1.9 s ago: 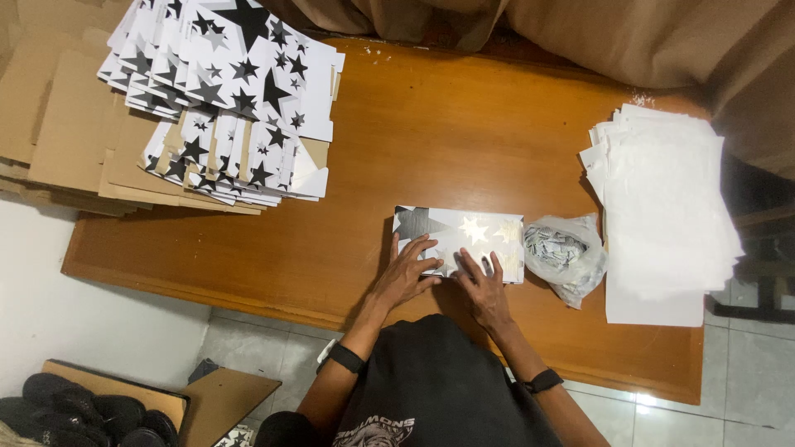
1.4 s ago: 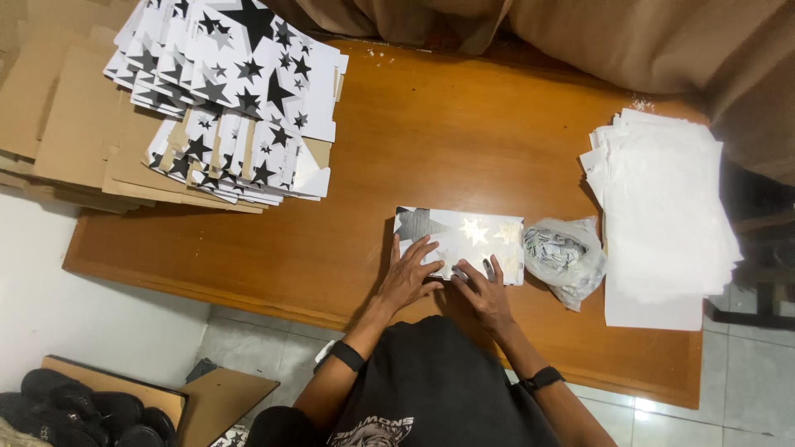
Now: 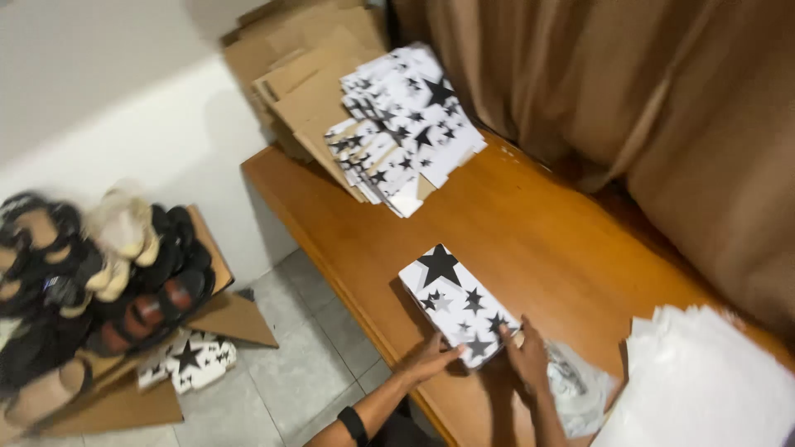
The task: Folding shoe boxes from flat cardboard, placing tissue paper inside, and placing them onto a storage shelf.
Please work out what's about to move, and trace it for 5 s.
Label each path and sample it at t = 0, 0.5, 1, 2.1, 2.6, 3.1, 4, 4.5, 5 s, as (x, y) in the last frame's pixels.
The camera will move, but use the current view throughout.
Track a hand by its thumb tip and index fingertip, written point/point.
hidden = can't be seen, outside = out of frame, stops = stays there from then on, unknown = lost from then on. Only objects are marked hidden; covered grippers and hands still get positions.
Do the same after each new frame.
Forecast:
star-patterned shoe box: (458, 305) (409, 314) (217, 168) outside outside outside hidden hidden hidden
star-patterned foldable shoe box blank: (420, 137) (420, 137) (420, 137) (420, 137) (420, 137) (420, 137) (420, 137) (420, 137) (414, 111)
left hand: (466, 351)/(451, 336) (392, 358)/(372, 334) (218, 310)/(154, 243) outside outside outside (317, 168)/(320, 168) (372, 149)/(369, 142) (372, 151)/(371, 144)
right hand: (503, 331)/(527, 317) (447, 371)/(460, 330) (309, 270)/(325, 219) outside outside outside (344, 170)/(352, 168) (387, 156)/(394, 156) (394, 173)/(416, 163)

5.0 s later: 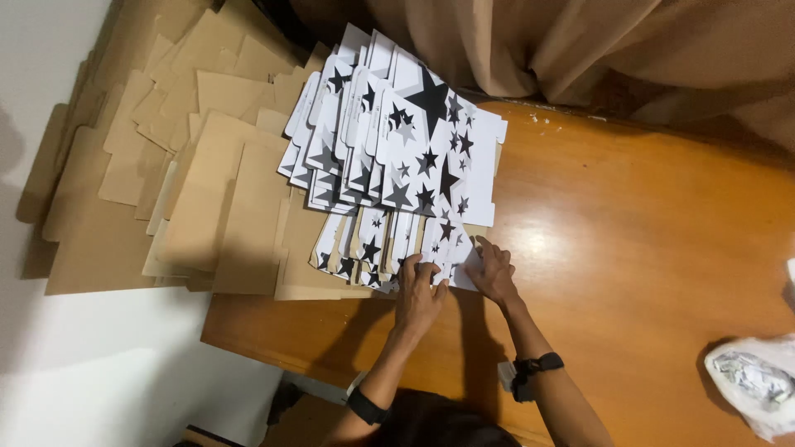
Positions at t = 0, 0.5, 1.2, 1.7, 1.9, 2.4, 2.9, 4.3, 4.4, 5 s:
star-patterned foldable shoe box blank: (437, 174) (478, 203) (656, 379) (734, 432) (692, 415) (678, 356) (674, 380) (669, 367) (658, 363) (660, 386)
left hand: (446, 282)/(435, 272) (434, 294)/(422, 275) outside outside/(653, 430) (653, 426)/(640, 417) (668, 380)/(646, 353) (628, 384)/(617, 340) (655, 368)/(657, 320) (653, 365)/(658, 320) (671, 440)/(684, 383)
right hand: (466, 271)/(479, 240) (513, 271)/(512, 260) outside outside outside outside (783, 408)/(746, 393) (725, 408)/(715, 366) (695, 405)/(690, 372) (653, 443)/(721, 392)

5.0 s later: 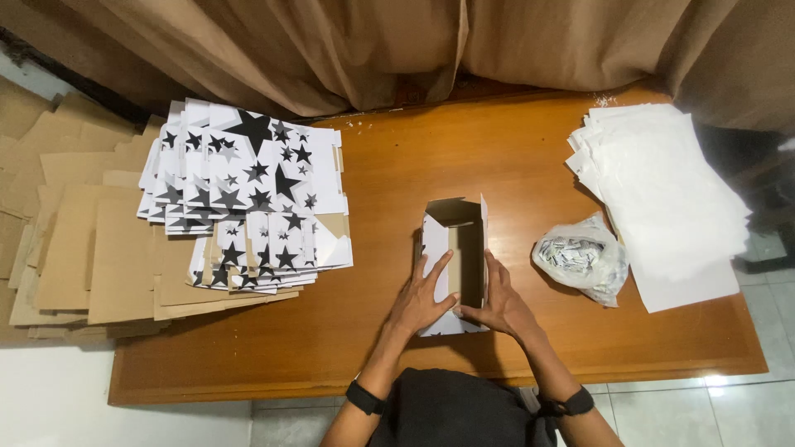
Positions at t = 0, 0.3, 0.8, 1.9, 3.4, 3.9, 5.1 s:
left hand: (456, 298)/(447, 251) (460, 297)/(449, 250) (470, 292)/(446, 248) (399, 203)/(396, 217) (404, 271)/(379, 251) (406, 277)/(376, 247) (401, 283)/(397, 250)
right hand: (459, 310)/(492, 251) (459, 333)/(493, 255) (441, 335)/(477, 257) (488, 283)/(480, 241) (512, 276)/(510, 238) (498, 284)/(491, 269) (482, 280)/(489, 261)

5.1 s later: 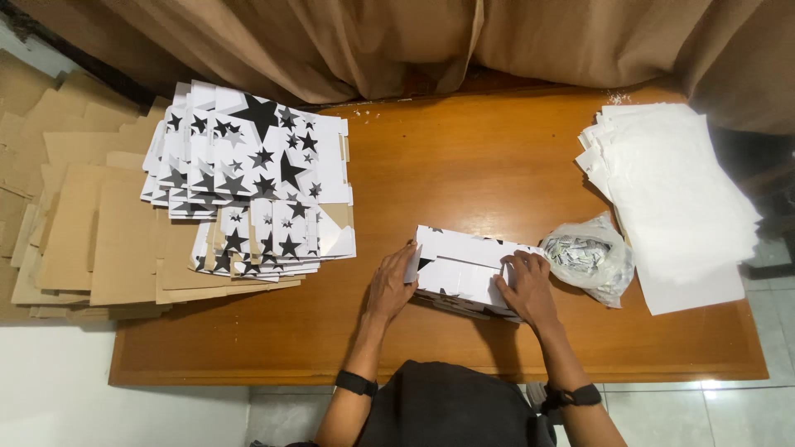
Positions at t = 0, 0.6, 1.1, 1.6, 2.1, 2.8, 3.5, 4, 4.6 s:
star-patterned foldable shoe box blank: (472, 271) (476, 274) (475, 272) (475, 272) (473, 273) (472, 273) (473, 274) (492, 209) (473, 260)
left hand: (414, 279)/(412, 246) (430, 287)/(429, 252) (426, 289)/(436, 258) (435, 289)/(438, 261) (432, 289)/(438, 268) (440, 294)/(437, 267) (442, 285)/(413, 247) (427, 262)/(397, 230) (416, 293)/(395, 273)
right hand: (497, 280)/(505, 261) (506, 282)/(519, 258) (498, 313)/(506, 275) (493, 319)/(506, 274) (499, 297)/(505, 281) (497, 296)/(503, 281) (499, 297)/(537, 264) (566, 258)/(567, 254) (524, 306)/(538, 293)

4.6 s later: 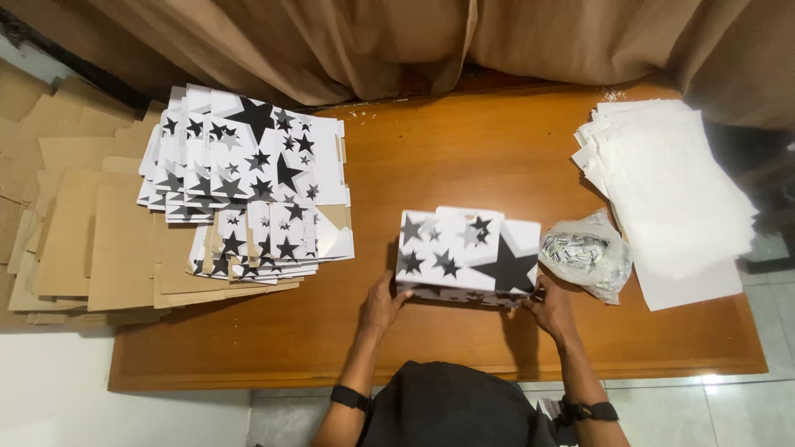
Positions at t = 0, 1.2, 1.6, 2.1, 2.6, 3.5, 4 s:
star-patterned foldable shoe box blank: (467, 256) (472, 268) (475, 254) (482, 254) (466, 273) (462, 284) (463, 264)
left hand: (411, 291)/(390, 271) (393, 271)/(413, 277) (422, 293)/(445, 316) (421, 218)/(415, 203) (388, 278)/(389, 274) (398, 279)/(396, 257) (404, 271)/(398, 240)
right hand: (519, 300)/(532, 287) (501, 312)/(510, 274) (516, 292)/(541, 249) (545, 276)/(535, 295) (549, 269)/(545, 263) (528, 288)/(523, 250) (531, 280)/(524, 242)

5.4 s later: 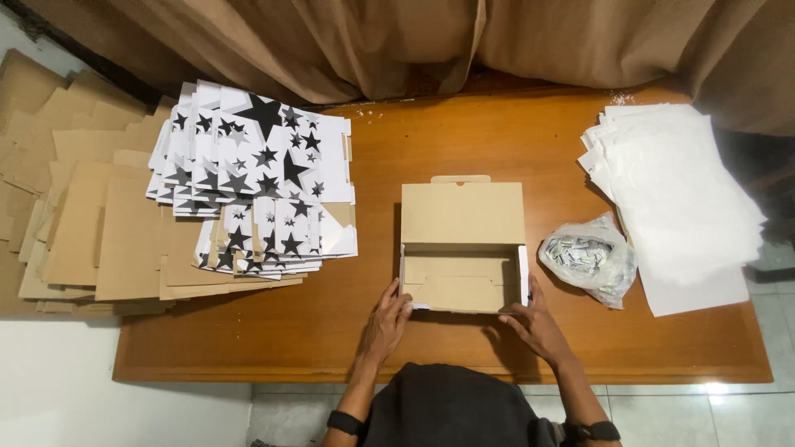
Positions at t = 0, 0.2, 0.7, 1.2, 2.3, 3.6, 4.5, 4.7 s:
white tissue paper sheet: (681, 237) (681, 237) (681, 237) (681, 237) (706, 252) (735, 266) (473, 283) (452, 275)
left hand: (408, 306)/(408, 296) (415, 316)/(411, 306) (409, 313)/(412, 306) (416, 307)/(411, 302) (668, 313)/(656, 305) (705, 309)/(729, 300) (439, 286)/(437, 282) (370, 263)/(365, 259)
right hand: (501, 318)/(503, 308) (501, 324)/(502, 314) (504, 314)/(511, 310) (509, 301)/(518, 287) (706, 311)/(711, 289) (753, 323)/(757, 306) (553, 305)/(544, 290) (552, 284)/(549, 275)

